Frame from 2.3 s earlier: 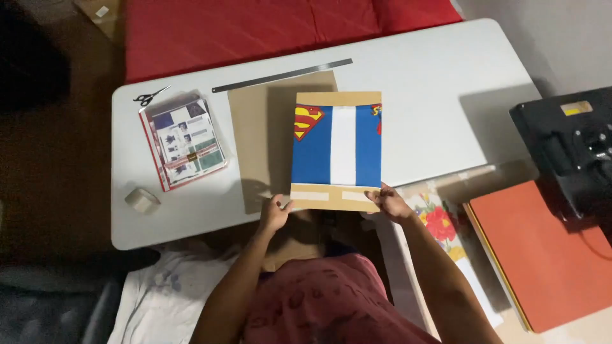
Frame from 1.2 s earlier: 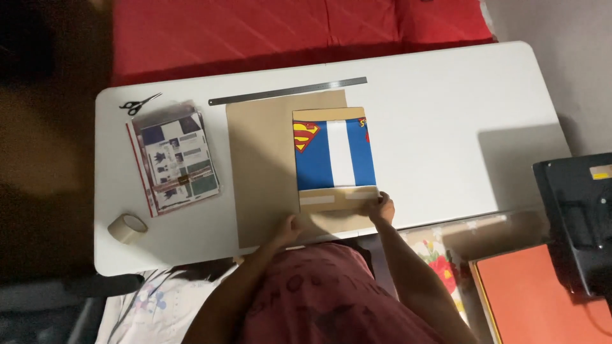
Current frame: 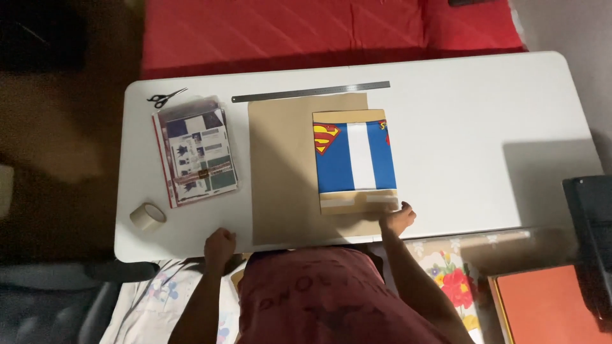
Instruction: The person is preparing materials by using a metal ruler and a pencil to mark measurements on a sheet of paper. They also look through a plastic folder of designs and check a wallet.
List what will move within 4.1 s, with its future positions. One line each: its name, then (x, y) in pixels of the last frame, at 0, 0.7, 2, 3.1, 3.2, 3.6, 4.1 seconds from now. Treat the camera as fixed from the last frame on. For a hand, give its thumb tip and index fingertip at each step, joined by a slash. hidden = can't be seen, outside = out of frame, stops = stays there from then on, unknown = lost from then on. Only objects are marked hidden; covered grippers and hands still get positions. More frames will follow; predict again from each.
clear plastic folder of designs: (197, 152) (196, 151) (218, 169) (218, 169) (216, 170) (222, 169) (209, 169)
left hand: (235, 233)/(229, 236) (208, 195)/(176, 181) (216, 208)/(195, 186) (199, 194)/(191, 173) (190, 197)/(178, 170) (197, 197)/(203, 180) (160, 198)/(166, 180)
right hand: (390, 205)/(402, 204) (311, 244)/(318, 240) (271, 229)/(281, 222) (246, 216)/(259, 204) (243, 209)/(262, 199) (249, 206)/(258, 205) (248, 199)/(261, 198)

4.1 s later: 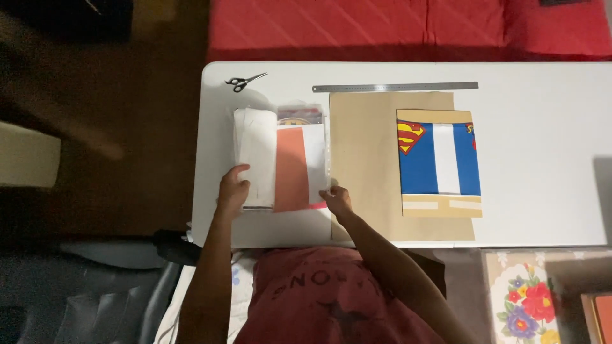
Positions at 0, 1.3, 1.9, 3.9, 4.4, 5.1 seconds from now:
clear plastic folder of designs: (282, 158) (311, 157) (296, 160) hidden hidden (282, 160)
left hand: (245, 184)/(249, 167) (274, 187)/(281, 164) (273, 188)/(271, 168) unknown
right hand: (319, 191)/(328, 190) (343, 185)/(343, 182) (316, 194)/(324, 190) (399, 279)/(394, 277) (397, 283)/(392, 282) (350, 225)/(349, 221)

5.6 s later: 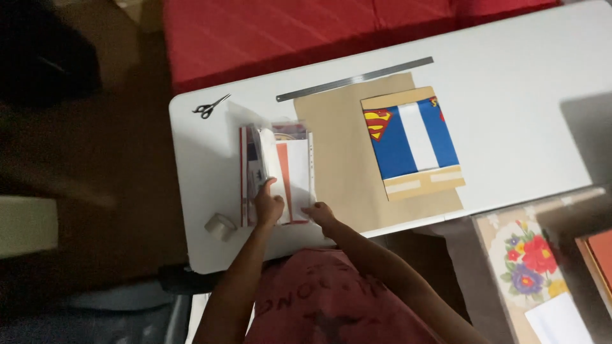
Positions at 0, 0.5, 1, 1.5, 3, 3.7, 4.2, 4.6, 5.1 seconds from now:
clear plastic folder of designs: (277, 175) (276, 171) (283, 160) (322, 171) (325, 172) (324, 173) (301, 174) (318, 172) (319, 175)
purple sheet with white back: hidden hidden hidden hidden hidden (337, 177) (327, 178) (368, 172) (452, 161)
left hand: (276, 198)/(275, 179) (282, 195)/(274, 175) (276, 191)/(262, 166) (318, 198)/(314, 176) (304, 183)/(302, 189) (297, 185)/(293, 188) (261, 189)/(262, 193) (307, 182)/(306, 185) (317, 185)/(290, 173)
right hand: (302, 209)/(315, 205) (289, 192)/(304, 192) (302, 183)/(304, 175) (344, 193)/(357, 173) (352, 187)/(353, 183) (347, 189)/(349, 189) (356, 191)/(356, 187) (398, 179)/(400, 176) (470, 189)/(473, 189)

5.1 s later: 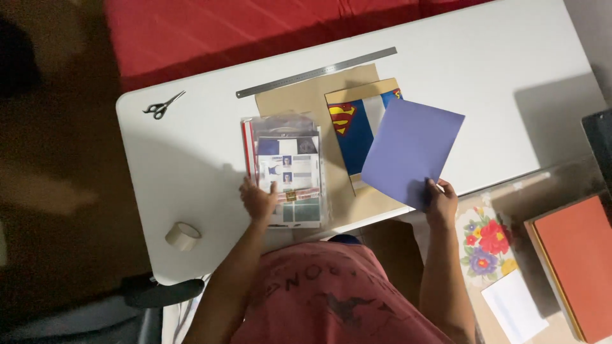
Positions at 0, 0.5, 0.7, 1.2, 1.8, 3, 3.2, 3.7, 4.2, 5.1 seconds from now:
clear plastic folder of designs: (284, 173) (284, 174) (250, 175) (211, 175) stops
purple sheet with white back: (413, 153) (412, 179) (406, 181) (362, 182) (303, 184) (394, 144) (393, 152) (368, 142) (396, 134) (360, 167)
left hand: (282, 184)/(254, 173) (270, 195)/(255, 189) (240, 199)/(224, 194) (272, 195)/(257, 183) (294, 201)/(286, 182) (369, 158)/(361, 166) (376, 154)/(365, 155) (349, 153)/(337, 144) (366, 133)/(359, 135) (283, 95)/(274, 81)
right hand: (430, 179)/(433, 180) (434, 202)/(436, 202) (431, 204)/(433, 203) (392, 200)/(394, 198) (378, 201)/(382, 198) (408, 161)/(402, 159) (405, 176)/(400, 179) (391, 169)/(391, 176) (410, 164)/(411, 164) (393, 212)/(392, 204)

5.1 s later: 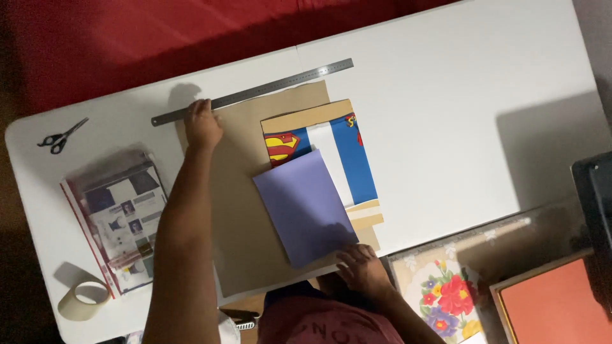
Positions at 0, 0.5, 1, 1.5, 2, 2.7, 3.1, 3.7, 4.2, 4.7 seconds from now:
purple sheet with white back: (305, 207) (294, 204) (291, 215) (286, 218) stops
long metal ruler: (254, 92) (256, 91) (257, 87) (249, 71) (362, 66) (323, 146) (385, 164) (403, 138) (405, 138) (411, 136)
left hand: (220, 117)/(208, 100) (218, 114)/(208, 102) (218, 101)/(210, 95) (205, 77)/(206, 75) (298, 164)/(289, 164) (374, 222)/(366, 205) (285, 161)/(273, 156) (320, 161)/(307, 160) (324, 174)/(310, 163) (324, 177)/(316, 164)
right hand: (338, 265)/(337, 255) (330, 228)/(336, 206) (331, 238)/(336, 216) (340, 229)/(346, 213) (330, 150)/(339, 139) (360, 188)/(360, 169) (398, 169)/(389, 158) (373, 155)/(381, 140) (338, 175)/(341, 158) (339, 177)/(353, 156)

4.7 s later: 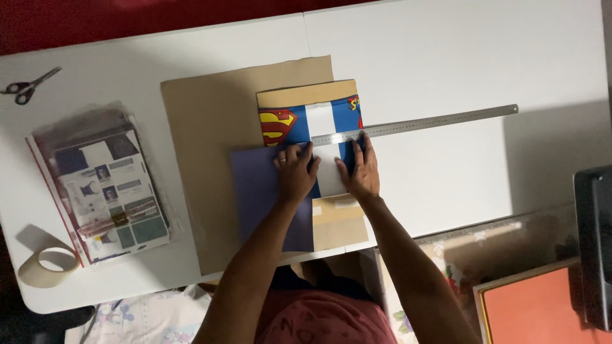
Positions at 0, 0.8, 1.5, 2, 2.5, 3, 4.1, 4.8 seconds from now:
right hand: (335, 160)/(352, 140) (381, 130)/(378, 124) stops

